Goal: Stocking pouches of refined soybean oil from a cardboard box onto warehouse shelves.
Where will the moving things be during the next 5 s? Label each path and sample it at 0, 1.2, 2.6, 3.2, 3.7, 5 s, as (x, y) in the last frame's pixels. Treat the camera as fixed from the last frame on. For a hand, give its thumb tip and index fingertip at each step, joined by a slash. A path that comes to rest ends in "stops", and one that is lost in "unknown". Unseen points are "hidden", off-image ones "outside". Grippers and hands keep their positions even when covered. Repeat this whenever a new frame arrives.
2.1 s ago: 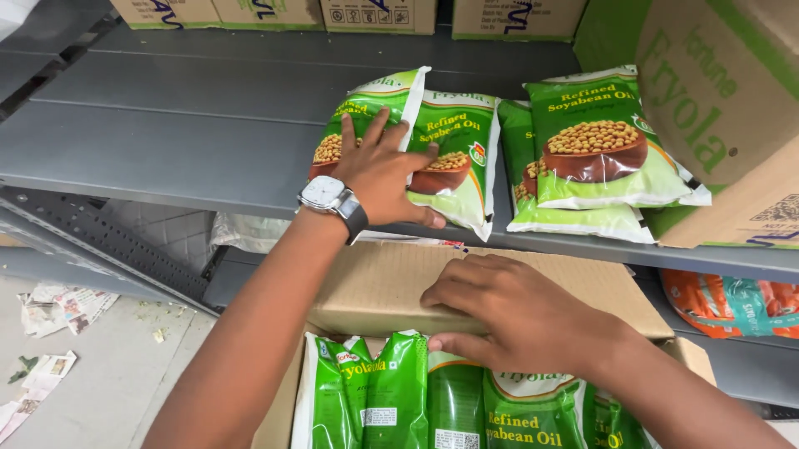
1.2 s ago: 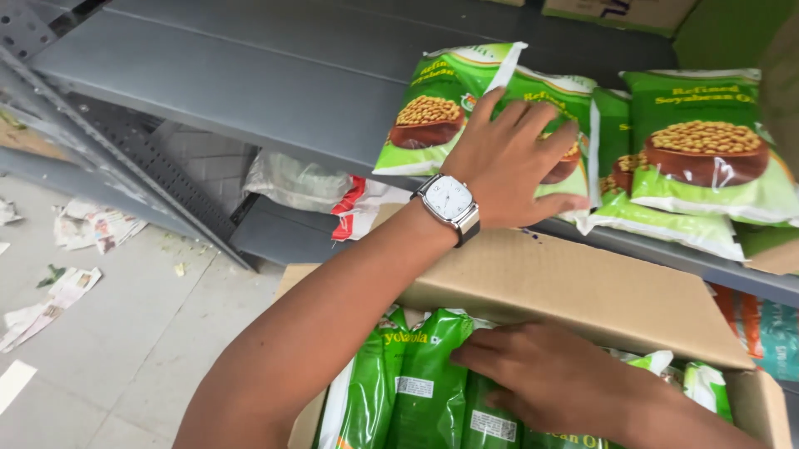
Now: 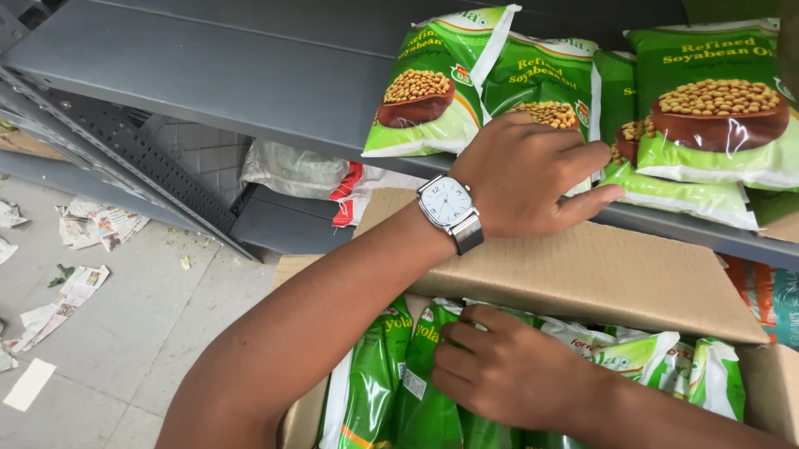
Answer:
green soybean oil pouch: (431, 380) (660, 247) (578, 137) (588, 126) (589, 127) (582, 93)
left hand: (616, 192)/(590, 166) (703, 188)/(725, 196) (541, 34)/(640, 62) (581, 65)/(667, 92) (608, 108)/(640, 86) (627, 81)/(590, 25)
right hand: (466, 385)/(463, 374) (737, 171)/(768, 173) (550, 244)/(596, 163) (595, 222)/(618, 142) (561, 234)/(728, 89) (581, 182)/(659, 89)

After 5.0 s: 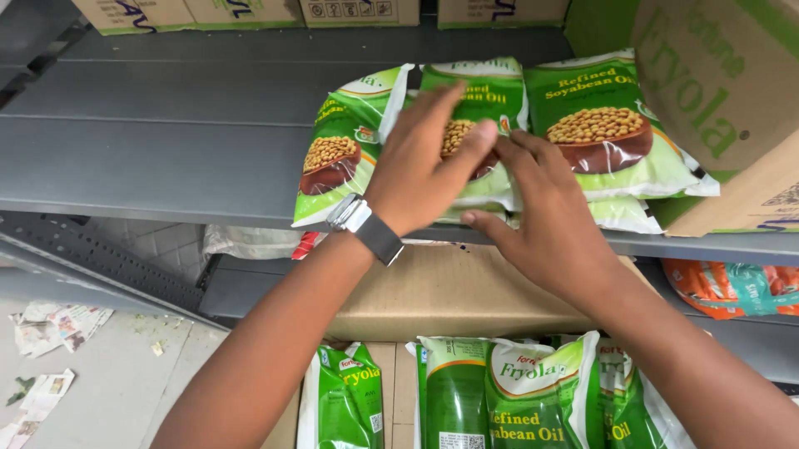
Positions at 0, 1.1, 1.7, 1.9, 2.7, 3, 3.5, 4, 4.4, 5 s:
green soybean oil pouch: (343, 399) (325, 432) (342, 418) (351, 409) (385, 394) (435, 347) (612, 221) (495, 230) (477, 225) (521, 183)
left hand: (483, 125)/(450, 82) (481, 230)/(483, 157) (482, 236)/(486, 161) (483, 236)/(487, 158) (501, 187)/(491, 144) (498, 187)/(505, 174) (514, 168)/(596, 244) (451, 133)/(441, 130) (439, 124)/(427, 121) (497, 160)/(517, 142)
right hand: (474, 213)/(508, 128) outside/(311, 448) outside/(372, 440) outside/(387, 445) (423, 419)/(443, 401) (504, 338)/(503, 334) (574, 213)/(585, 164) (536, 192)/(505, 174) (469, 281)/(468, 218) (525, 194)/(511, 159)

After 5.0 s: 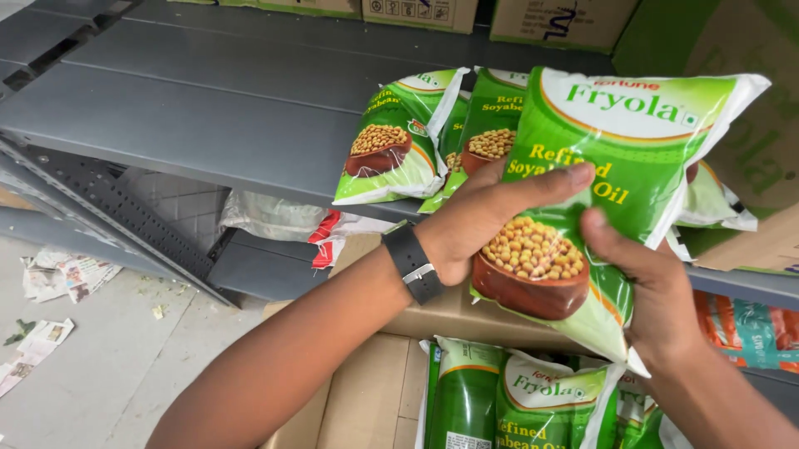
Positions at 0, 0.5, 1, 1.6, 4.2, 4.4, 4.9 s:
green soybean oil pouch: (587, 206) (589, 214) (582, 240) (610, 207) (534, 424) (538, 425) (506, 427)
left hand: (580, 179)/(592, 164) (576, 192)/(573, 150) (618, 290)/(617, 149) (620, 359)/(640, 210) (504, 435)/(631, 383) (511, 410)/(618, 366) (602, 386)/(622, 329)
right hand: (595, 217)/(576, 180) (649, 192)/(595, 171) (612, 220)/(602, 205) (669, 199)/(644, 190) outside/(595, 432) (577, 431)/(587, 391) outside/(565, 385)

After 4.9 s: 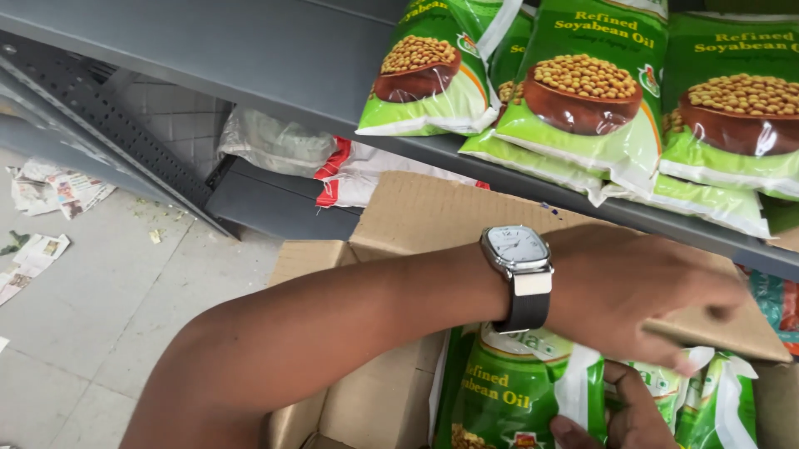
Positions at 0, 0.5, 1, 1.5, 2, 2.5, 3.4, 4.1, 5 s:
green soybean oil pouch: (587, 81) (587, 81) (587, 81) (587, 81) (587, 81) (587, 81) (609, 78) (668, 41) outside
green soybean oil pouch: (524, 393) (421, 380) (397, 403) (427, 392) (408, 393) (402, 389) (427, 376) (410, 371) (410, 377)
left hand: (682, 378)/(717, 316) (761, 253)/(744, 221) (723, 296)/(704, 272) (727, 311)/(711, 293) (712, 307)/(699, 286) (691, 303)/(683, 276) (604, 164)/(639, 103) (631, 49)/(604, 55) (743, 172)/(724, 137)
right hand: (561, 421)/(592, 357) (484, 393)/(500, 325) (416, 415)/(378, 383) (450, 430)/(454, 419) (461, 430)/(451, 409) (428, 431)/(414, 403) (459, 428)/(462, 421) (445, 429)/(439, 401) outside/(717, 117)

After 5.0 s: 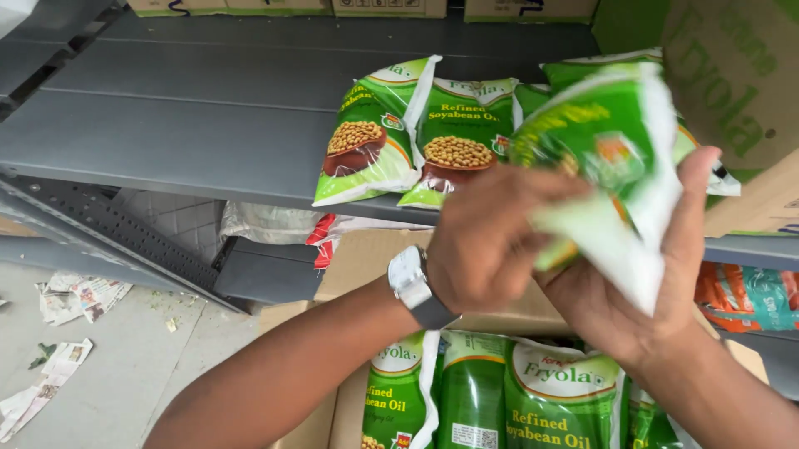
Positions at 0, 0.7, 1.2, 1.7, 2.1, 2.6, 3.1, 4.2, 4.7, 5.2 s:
green soybean oil pouch: (599, 175) (624, 236) (594, 251) (570, 260) (553, 246) (564, 218) (548, 250) (454, 386) (404, 426) (408, 390)
left hand: (530, 198)/(537, 171) (629, 321)/(599, 149) (573, 199)/(600, 176) (561, 217)/(559, 186) (546, 200)/(535, 155) (554, 187)/(505, 121) (584, 244)/(519, 108) (518, 203)/(496, 165) (544, 252)/(542, 219) (548, 267)/(548, 232)
right hand: (742, 156)/(548, 153) (785, 145)/(662, 107) outside/(671, 120) (674, 190)/(556, 168) (607, 221)/(564, 214) (564, 245)/(549, 198) (562, 251)/(545, 228) (480, 417)/(476, 351) (426, 422)/(428, 387) (419, 438)/(389, 416)

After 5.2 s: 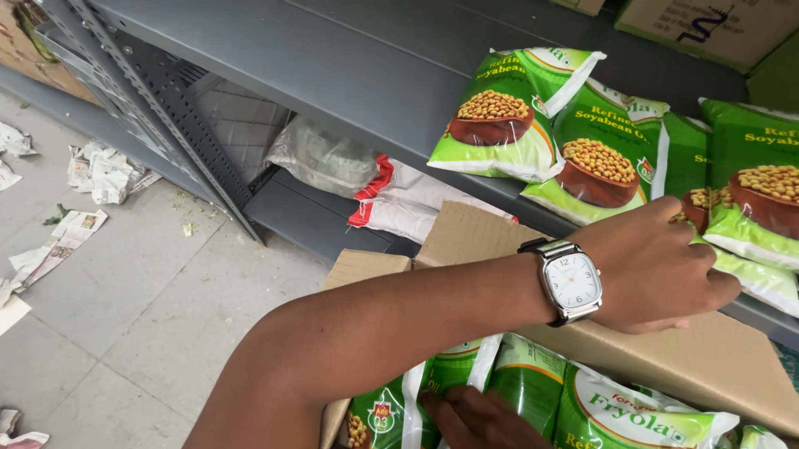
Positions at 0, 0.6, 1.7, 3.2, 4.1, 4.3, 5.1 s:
green soybean oil pouch: (456, 380) (464, 389) (452, 401) (456, 405) hidden hidden hidden
green soybean oil pouch: (637, 414) (637, 414) (637, 414) (632, 439) (425, 406) stops
left hand: (681, 315)/(700, 279) (668, 326)/(689, 286) (655, 332)/(677, 296) (712, 339)/(693, 290) (756, 293)/(690, 271) (729, 343)/(682, 297) (699, 351)/(677, 307)
right hand: (455, 431)/(429, 398) outside/(463, 448) outside/(403, 446) outside outside/(472, 432) outside/(464, 428) outside

